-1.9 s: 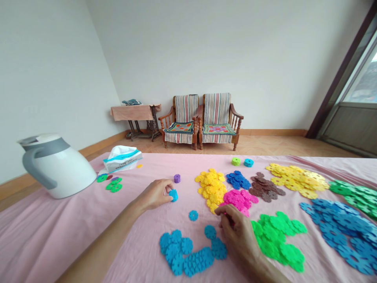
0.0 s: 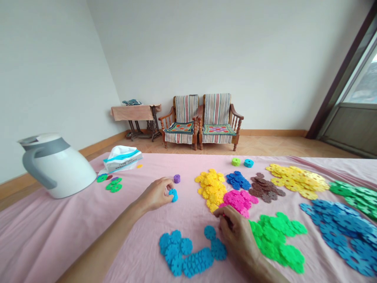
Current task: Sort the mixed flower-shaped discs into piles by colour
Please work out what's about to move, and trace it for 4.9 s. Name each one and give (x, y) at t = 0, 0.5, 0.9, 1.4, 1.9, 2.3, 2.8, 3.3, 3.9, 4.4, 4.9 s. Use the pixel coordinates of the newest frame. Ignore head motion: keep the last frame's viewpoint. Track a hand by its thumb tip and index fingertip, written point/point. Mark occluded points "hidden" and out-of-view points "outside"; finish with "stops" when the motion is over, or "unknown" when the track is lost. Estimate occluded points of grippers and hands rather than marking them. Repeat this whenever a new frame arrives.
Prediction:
light blue flower disc: (210, 232) (210, 232) (210, 232) (207, 230) (174, 189) (173, 192) (173, 193) (173, 193) (173, 193) hidden hidden
light blue flower disc: hidden hidden hidden hidden (205, 229) (205, 229) (205, 229) (206, 229) (202, 224) (173, 190) (173, 193)
left hand: (170, 196)/(174, 192) (173, 196)/(178, 190) (204, 239)/(214, 228) (206, 241)/(211, 230) (174, 193)/(178, 189) (171, 196)/(176, 190) (174, 196)/(179, 189) (208, 242)/(210, 224) (202, 231)/(206, 223) (173, 195)/(176, 190) (172, 196)/(175, 193)
right hand: (223, 218)/(214, 219) (224, 215)/(216, 215) (225, 213)/(218, 212) (224, 215)/(217, 214) (223, 217)/(216, 217) (223, 217)/(215, 217) (223, 218)/(215, 218) (223, 218)/(215, 219) stops

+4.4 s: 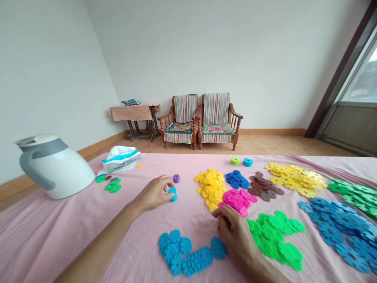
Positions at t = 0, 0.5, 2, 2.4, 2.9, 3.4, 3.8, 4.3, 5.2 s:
light blue flower disc: (219, 249) (219, 249) (218, 249) (194, 202) (170, 189) (171, 190) stops
left hand: (172, 195)/(175, 190) (171, 196)/(174, 192) (220, 265)/(221, 251) (193, 209)/(198, 201) (170, 192)/(173, 188) (171, 194)/(173, 189) (170, 193)/(172, 190) (172, 199)/(175, 189) (172, 197)/(175, 187)

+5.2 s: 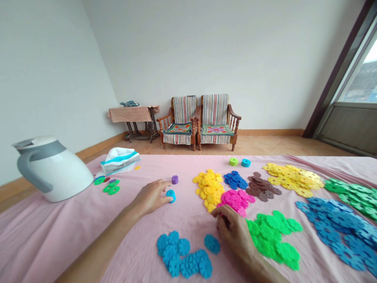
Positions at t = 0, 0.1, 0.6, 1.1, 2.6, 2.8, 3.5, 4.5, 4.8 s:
light blue flower disc: (213, 245) (213, 245) (213, 245) (212, 244) (169, 189) (169, 191) (170, 192) stops
light blue flower disc: (210, 240) (210, 240) (210, 240) (208, 241) (189, 226) stops
left hand: (171, 199)/(174, 188) (174, 198)/(177, 188) (212, 257)/(216, 239) (212, 257)/(217, 241) (168, 192)/(175, 185) (167, 194)/(175, 186) (168, 196)/(176, 188) (174, 191)/(180, 190) (173, 210)/(181, 210)

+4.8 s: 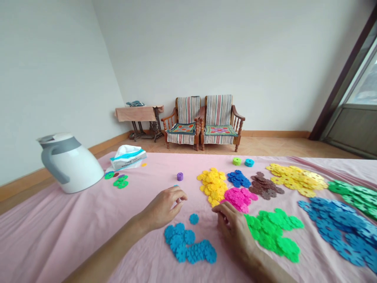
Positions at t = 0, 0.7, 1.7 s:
left hand: (179, 203)/(187, 203) (183, 242)/(194, 237) (193, 229)/(197, 219)
right hand: (221, 214)/(212, 213) (220, 217)/(211, 214) (217, 206)/(210, 205)

